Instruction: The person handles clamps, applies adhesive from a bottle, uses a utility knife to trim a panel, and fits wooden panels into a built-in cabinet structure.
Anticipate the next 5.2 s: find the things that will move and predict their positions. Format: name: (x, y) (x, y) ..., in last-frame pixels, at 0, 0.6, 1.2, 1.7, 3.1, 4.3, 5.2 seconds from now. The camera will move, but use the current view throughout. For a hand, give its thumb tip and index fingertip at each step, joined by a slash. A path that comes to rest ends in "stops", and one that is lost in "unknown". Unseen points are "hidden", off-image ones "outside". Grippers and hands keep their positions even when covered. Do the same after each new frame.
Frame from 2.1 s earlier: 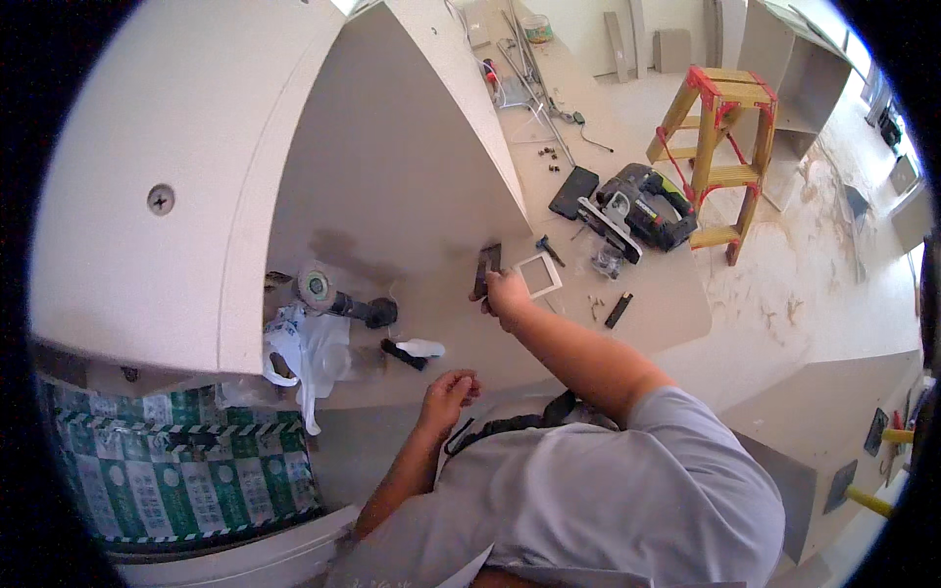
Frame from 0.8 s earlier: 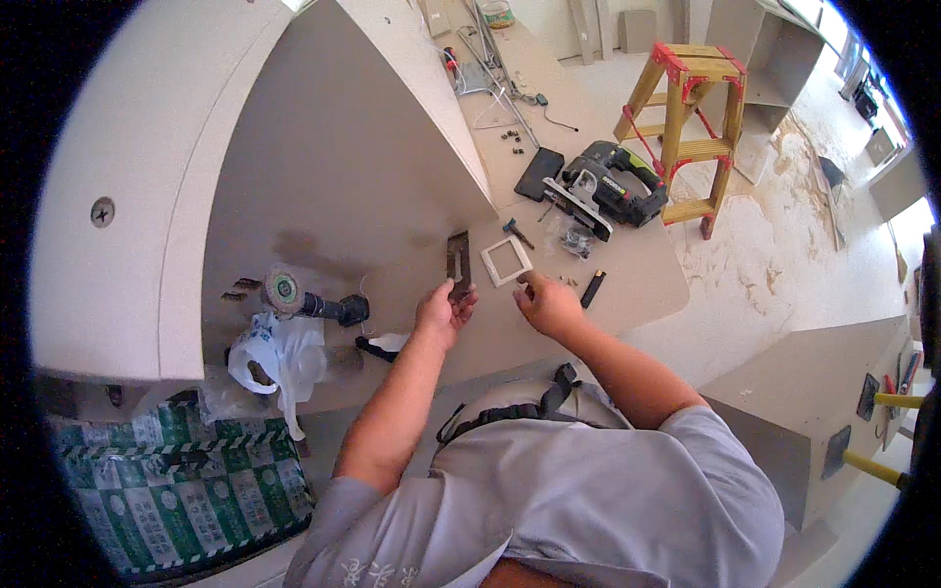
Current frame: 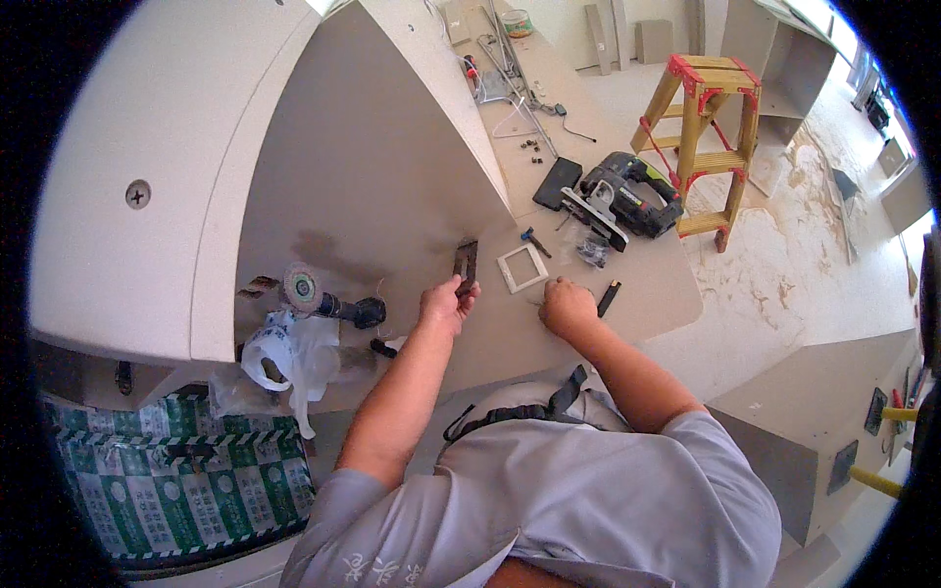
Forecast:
small beige edge-banding strip: hidden (526, 289) (511, 260) (504, 254) (521, 282) (493, 241) (536, 298)
left hand: (455, 275)/(465, 280) (464, 284)/(471, 288) (470, 292)/(477, 297) (465, 285)/(471, 291) (463, 268)/(471, 274) stops
right hand: (551, 304)/(554, 296) (539, 300)/(537, 292) (523, 274)/(520, 272) (512, 266)/(510, 260) (527, 285)/(524, 280) (502, 259)/(503, 256) (510, 272)/(504, 266)

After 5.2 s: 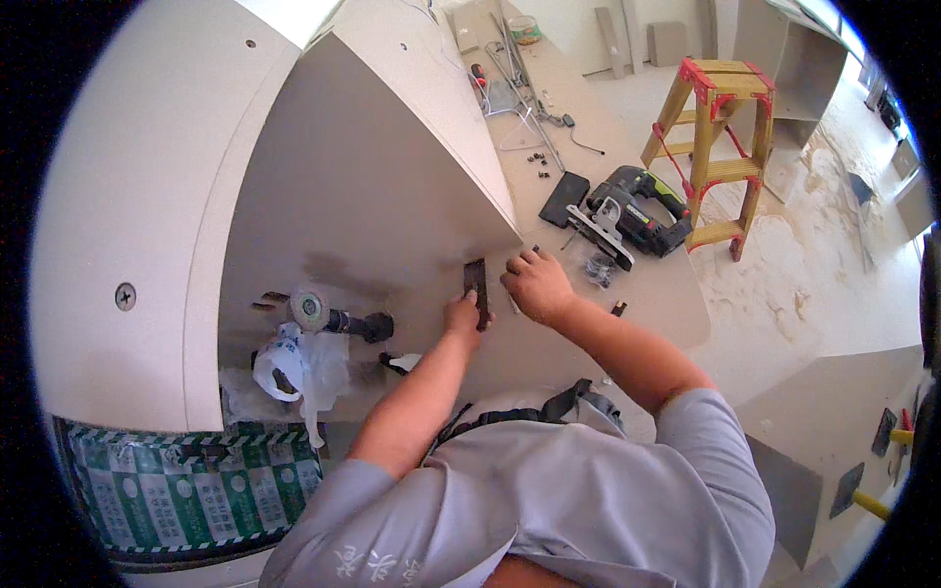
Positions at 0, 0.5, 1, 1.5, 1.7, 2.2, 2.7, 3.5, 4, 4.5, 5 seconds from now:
dark slotted metal plane blade: (476, 293) (479, 314) (487, 311) stops
small beige edge-banding strip: (542, 316) (569, 357) (527, 370) (462, 406) hidden hidden hidden (355, 477) (430, 463) (642, 481) (754, 387)
left hand: (472, 290)/(479, 296) (484, 323)/(466, 314) (523, 374)/(525, 365) (441, 411)/(439, 405) (398, 441)/(398, 434) (356, 477)/(364, 468) (360, 484)/(369, 481) (359, 478)/(360, 474) (423, 456)/(428, 457) (639, 472)/(643, 478) (763, 369)/(765, 378)
right hand: (515, 290)/(510, 284) (573, 359)/(572, 351) (530, 376)/(538, 374) (476, 402)/(483, 401) (433, 436)/(434, 432) (362, 475)/(372, 474) (378, 488)/(385, 485) (345, 481)/(350, 477) (431, 478)/(438, 476) (651, 496)/(653, 493) (756, 399)/(754, 395)

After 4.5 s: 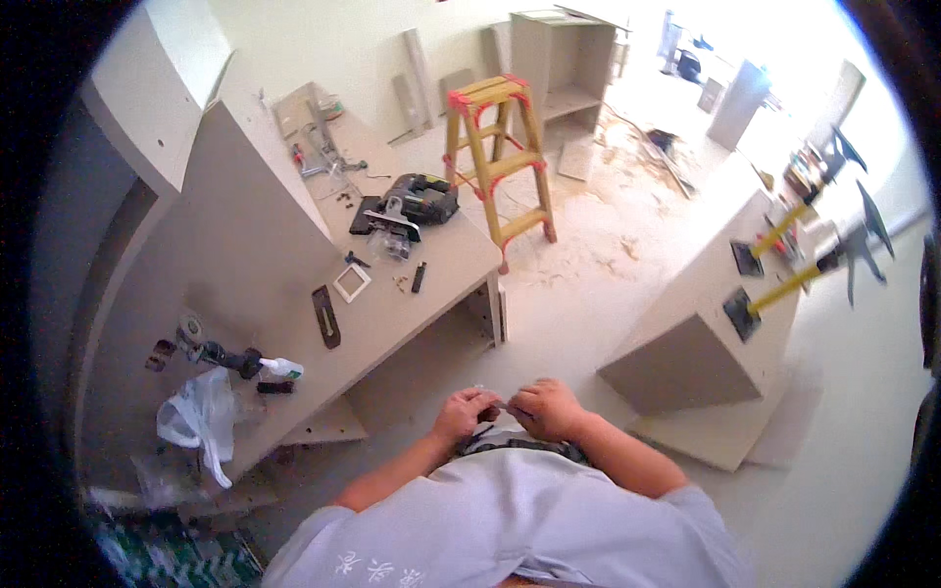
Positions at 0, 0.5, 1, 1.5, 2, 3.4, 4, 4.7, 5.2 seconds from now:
small beige edge-banding strip: (498, 403) (557, 289) hidden hidden hidden hidden (582, 85) (597, 80) (596, 64)
blue-handled utility knife: hidden hidden hidden hidden hidden (562, 21) (588, 50) (601, 58) (595, 50)
left hand: (490, 396)/(500, 402) (550, 268)/(559, 275) (571, 164)/(576, 176) (577, 142)/(584, 151) (578, 133)/(585, 146) (605, 177)/(605, 186) (584, 81)/(581, 89) (598, 77)/(595, 82) (598, 63)/(600, 67)
right hand: (516, 413)/(516, 409) (569, 300)/(567, 300) (632, 212)/(631, 218) (647, 149)/(646, 152) (619, 101)/(617, 103) (569, 21)/(568, 21) (590, 46)/(586, 49) (604, 46)/(594, 58) (604, 52)/(592, 51)

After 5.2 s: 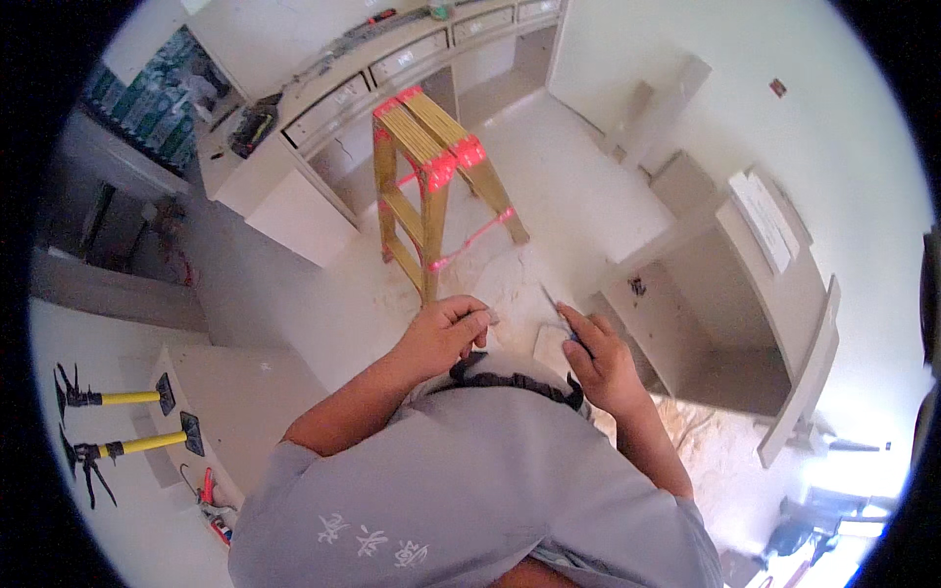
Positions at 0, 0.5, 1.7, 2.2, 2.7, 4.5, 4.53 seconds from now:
small beige edge-banding strip: (490, 318) (492, 344) (485, 354) (483, 359) (475, 352) (483, 341) (485, 340)
blue-handled utility knife: (568, 325) (521, 349) (515, 356) (515, 362) (598, 349) (614, 333) (614, 334)
left hand: (484, 319)/(486, 327) (492, 344)/(497, 346) (484, 354)/(489, 352) (481, 362)/(488, 361) (467, 354)/(477, 352) (473, 346)/(490, 339) (474, 346)/(489, 338)
right hand: (566, 351)/(567, 315) (530, 373)/(535, 334) (520, 382)/(526, 340) (525, 386)/(528, 348) (597, 361)/(604, 343) (609, 347)/(617, 330) (609, 349)/(617, 334)

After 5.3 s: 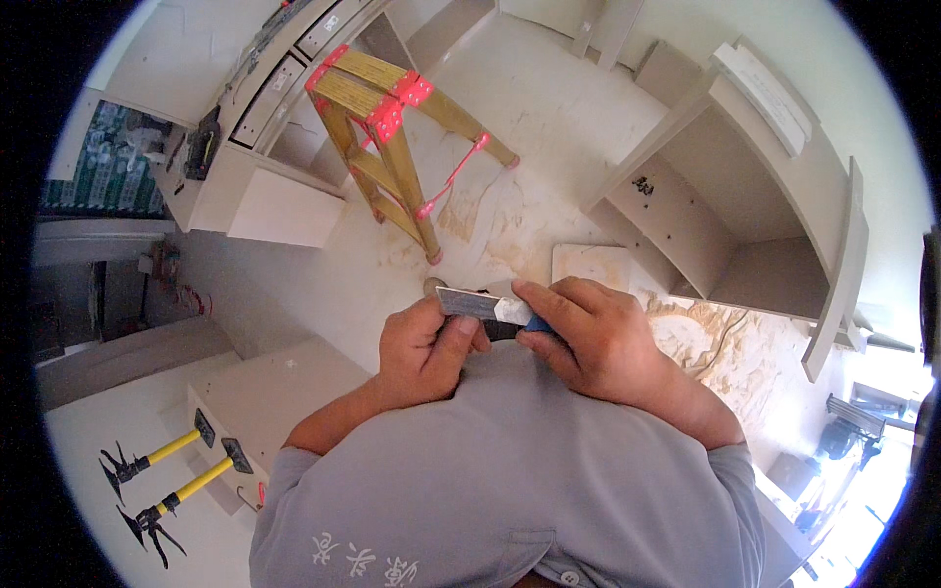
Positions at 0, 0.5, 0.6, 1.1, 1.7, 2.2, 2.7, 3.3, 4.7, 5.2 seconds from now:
small beige edge-banding strip: (469, 319) (467, 319) (469, 319) (471, 324) (469, 333) (468, 333) (456, 344) (467, 323) (507, 306) (485, 316)
blue-handled utility knife: (510, 312) (510, 313) (513, 313) (518, 320) (505, 325) (512, 329) (593, 278) (510, 316) (541, 276) (520, 306)
left hand: (467, 318)/(478, 308) (461, 317)/(471, 317) (462, 316)/(473, 317) (468, 317)/(479, 316) (464, 326)/(476, 320) (462, 330)/(472, 329) (449, 343)/(458, 339) (464, 317)/(472, 315) (489, 309)/(496, 308) (481, 300)/(490, 296)
right hand: (531, 344)/(528, 289) (530, 345)/(529, 293) (541, 332)/(541, 287) (544, 346)/(540, 297) (526, 354)/(522, 303) (531, 355)/(528, 311) (593, 293)/(600, 273) (529, 346)/(525, 296) (535, 290)/(533, 289) (529, 328)/(546, 299)

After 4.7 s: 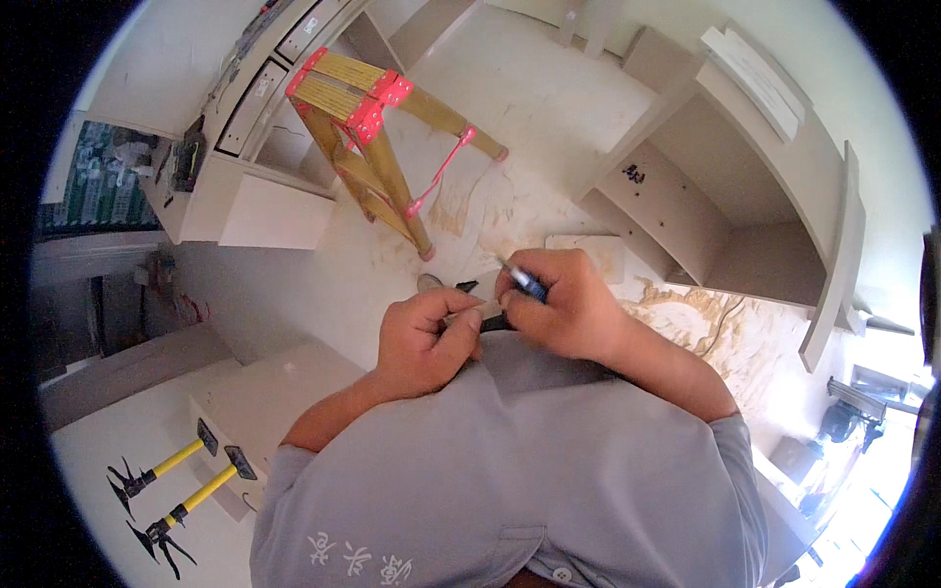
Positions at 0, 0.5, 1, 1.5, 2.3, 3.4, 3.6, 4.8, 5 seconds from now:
small beige edge-banding strip: (488, 310) (466, 321) (466, 316) (452, 334) (491, 308) (279, 304) (227, 333) (147, 270) (143, 262)
blue-handled utility knife: (522, 279) (500, 311) (510, 306) (574, 252) (520, 275) hidden hidden hidden hidden
left hand: (470, 314)/(478, 313) (462, 306)/(471, 301) (459, 310)/(472, 308) (444, 330)/(459, 329) (471, 313)/(473, 314) (262, 319)/(267, 314) (219, 340)/(222, 337) (147, 269)/(149, 271) (143, 261)/(146, 262)
right hand: (516, 294)/(514, 292) (511, 333)/(527, 302) (518, 333)/(542, 304) (566, 280)/(590, 273) (530, 285)/(536, 278) (315, 302)/(313, 291) (241, 347)/(243, 338) (145, 269)/(150, 265) (141, 264)/(146, 262)

